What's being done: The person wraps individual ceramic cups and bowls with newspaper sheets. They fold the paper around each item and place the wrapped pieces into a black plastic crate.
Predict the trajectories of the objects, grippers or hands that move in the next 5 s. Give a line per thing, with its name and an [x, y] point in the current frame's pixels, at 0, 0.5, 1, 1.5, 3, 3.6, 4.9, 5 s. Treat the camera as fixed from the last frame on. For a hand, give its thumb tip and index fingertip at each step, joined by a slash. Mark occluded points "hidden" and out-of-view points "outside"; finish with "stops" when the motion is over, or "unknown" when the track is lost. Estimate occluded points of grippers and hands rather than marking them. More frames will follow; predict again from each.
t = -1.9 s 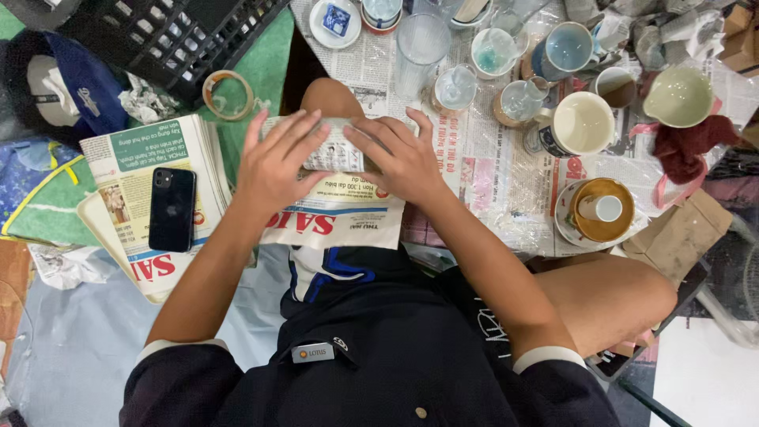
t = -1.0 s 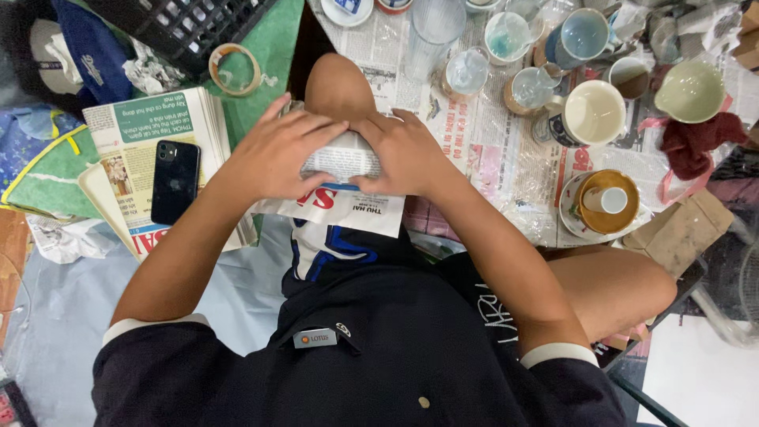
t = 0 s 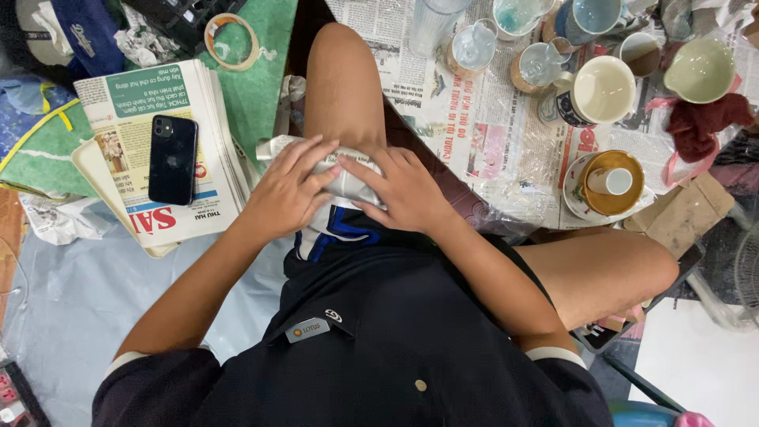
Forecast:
newspaper-wrapped cup bundle: [342, 174] [331, 198] [340, 204] [376, 203] [493, 205] [602, 78] hidden hidden
left hand: [332, 198]/[338, 170] [314, 205]/[303, 178] [306, 190]/[318, 169] [338, 176]/[368, 175] [483, 176]/[498, 157] [569, 44]/[585, 36] [553, 113]/[584, 69] [554, 104]/[587, 63]
right hand: [362, 205]/[343, 160] [368, 217]/[349, 204] [362, 231]/[362, 205] [392, 237]/[387, 217] [462, 222]/[508, 203] [577, 97]/[644, 56] unknown

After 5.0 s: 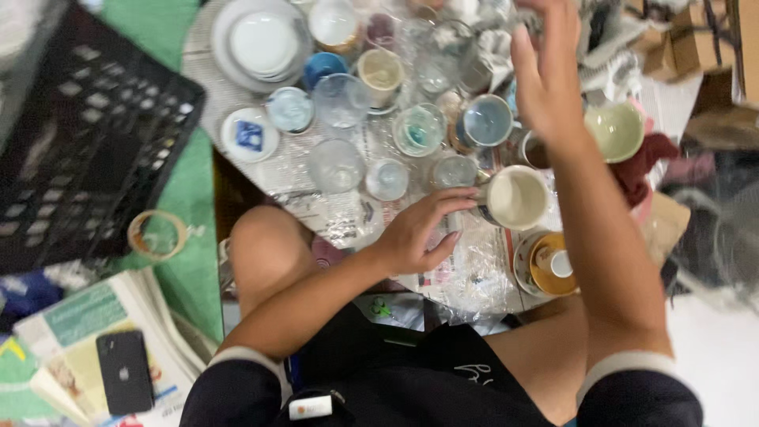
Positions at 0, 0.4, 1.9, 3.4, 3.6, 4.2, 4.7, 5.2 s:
newspaper sheet with blue 'Gần cơ sở' headline: hidden hidden [402, 268] [440, 275] [440, 281] [437, 289] [448, 268] [415, 291]
left hand: [456, 236]/[471, 203] [233, 259]/[228, 249] [349, 257]/[354, 252] [405, 270]/[386, 233] [409, 273]/[399, 247] [432, 319]/[433, 311] [433, 341]/[427, 334] [411, 333]/[413, 309]
right hand: [516, 42]/[527, 6] [340, 322]/[330, 245] [433, 286]/[430, 271] [487, 289]/[503, 269] [483, 283]/[494, 266] [430, 328]/[504, 273] [450, 296]/[457, 271] [457, 286]/[448, 272]

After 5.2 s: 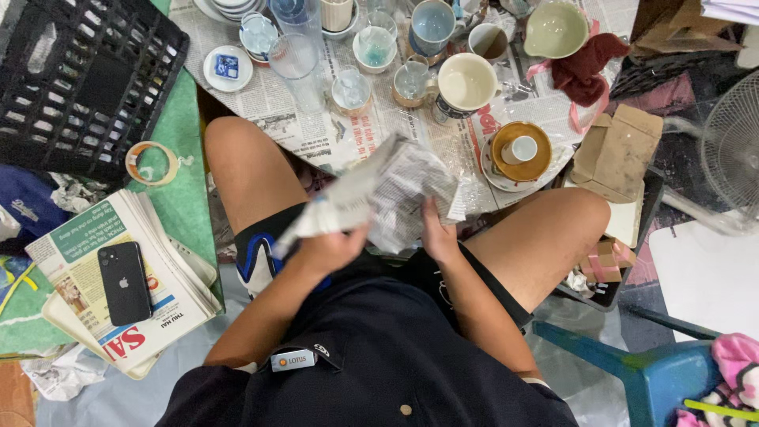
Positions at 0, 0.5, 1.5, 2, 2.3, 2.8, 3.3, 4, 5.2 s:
newspaper sheet with blue 'Gần cơ sở' headline: [379, 196] [332, 206] [344, 210] [342, 214] [339, 215] [345, 211] [282, 217] [263, 234] [273, 245]
small clear glass: [351, 87] [351, 87] [352, 84] [384, 94] [401, 106] hidden hidden [393, 116] [393, 116]
small tan cup with white interior: [351, 93] [351, 93] [351, 93] [351, 93] [351, 93] [352, 89] [357, 86] [263, 214] [262, 227]
left hand: [369, 211]/[366, 186] [277, 181]/[276, 180] [294, 191]/[284, 196] [299, 188]/[290, 189] [298, 189]/[288, 196] [293, 191]/[285, 193] [214, 209]/[207, 205] [200, 233]/[194, 225] [259, 237]/[244, 218]
right hand: [427, 201]/[419, 193] [406, 211]/[403, 210] [352, 90]/[348, 57] [384, 96]/[385, 63] [399, 122]/[400, 94] [364, 117]/[359, 92] [355, 109]/[358, 99] [279, 242]/[263, 237] [266, 224]/[266, 223]

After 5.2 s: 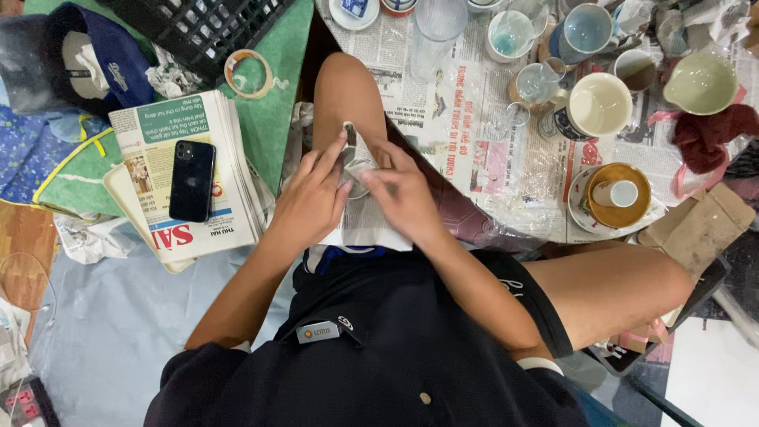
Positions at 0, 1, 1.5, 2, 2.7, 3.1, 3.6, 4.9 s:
newspaper sheet with blue 'Gần cơ sở' headline: [359, 199] [355, 199] [341, 189] [336, 190] [366, 167] [365, 168] [383, 155] outside
left hand: [350, 186]/[339, 162] [364, 164]/[368, 147] [353, 168]/[360, 145] [318, 201]/[315, 210] [366, 227]/[367, 179] [358, 207]/[354, 181] [395, 181]/[377, 163] [531, 136]/[552, 106]
right hand: [365, 177]/[360, 175] [404, 222]/[383, 196] [344, 170]/[359, 145] [357, 159]/[358, 133] [374, 169]/[381, 142] [373, 203]/[368, 164] [387, 200]/[387, 183] outside

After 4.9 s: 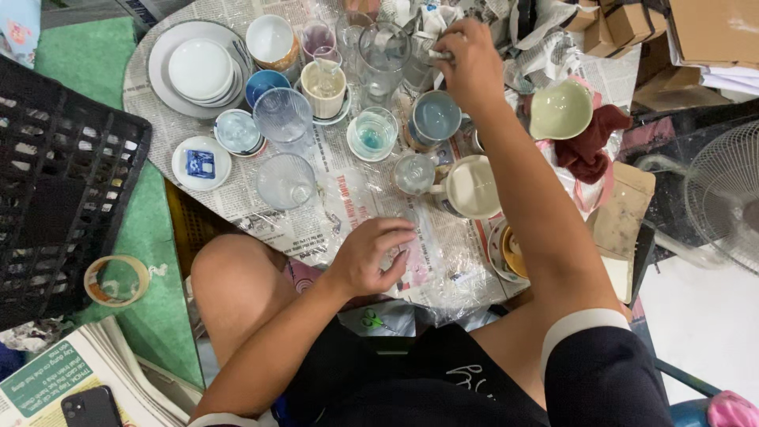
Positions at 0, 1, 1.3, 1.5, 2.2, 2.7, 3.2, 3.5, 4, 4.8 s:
newspaper sheet with blue 'Linh hoạt' headline: hidden hidden hidden hidden [123, 264] [368, 327] [372, 285] [387, 312] [373, 314] [389, 268]
left hand: [407, 253]/[408, 234] [226, 307]/[224, 319] outside outside [58, 263]/[40, 240] [368, 352]/[368, 288] [350, 287]/[356, 263] [390, 349]/[374, 289] [388, 338]/[391, 290] [348, 295]/[335, 292]
right hand: [437, 59]/[443, 46] [281, 334]/[268, 275] outside/[178, 382] outside/[168, 395] [282, 351]/[271, 318] [378, 320]/[374, 325] [415, 290]/[400, 284] [408, 287]/[394, 289] [377, 314]/[379, 310] [440, 302]/[443, 288]

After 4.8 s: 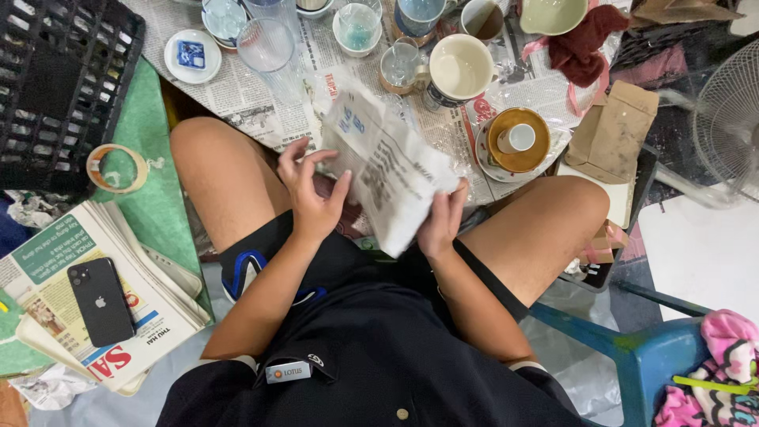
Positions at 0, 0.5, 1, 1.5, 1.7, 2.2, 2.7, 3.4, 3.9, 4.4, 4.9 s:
newspaper sheet with blue 'Linh hoạt' headline: [387, 164] [333, 180] [337, 214] [252, 228] [245, 223] [278, 232] [263, 241] [258, 212] [262, 205] [255, 220] [230, 192]
tall brown and white ceramic cup: [482, 19] [482, 19] [482, 19] [482, 19] [482, 19] [482, 19] [482, 19] [482, 19] [477, 24] [533, 5] [345, 131]
left hand: [343, 170]/[331, 167] [343, 209]/[350, 194] [352, 265]/[351, 240] [168, 224]/[171, 218] [186, 224]/[133, 202] [231, 221]/[197, 191] [194, 228]/[174, 224] [305, 219]/[275, 177] [307, 212]/[281, 178] [302, 226]/[258, 195] [276, 236]/[283, 211]
right hand: [436, 197]/[440, 185] [382, 232]/[367, 219] [353, 230]/[357, 224] [348, 174]/[347, 178] [325, 185]/[332, 189] [328, 191]/[327, 182] [324, 196]/[324, 193] [479, 33]/[482, 25] [460, 35]/[479, 6] outside [371, 125]/[358, 90]

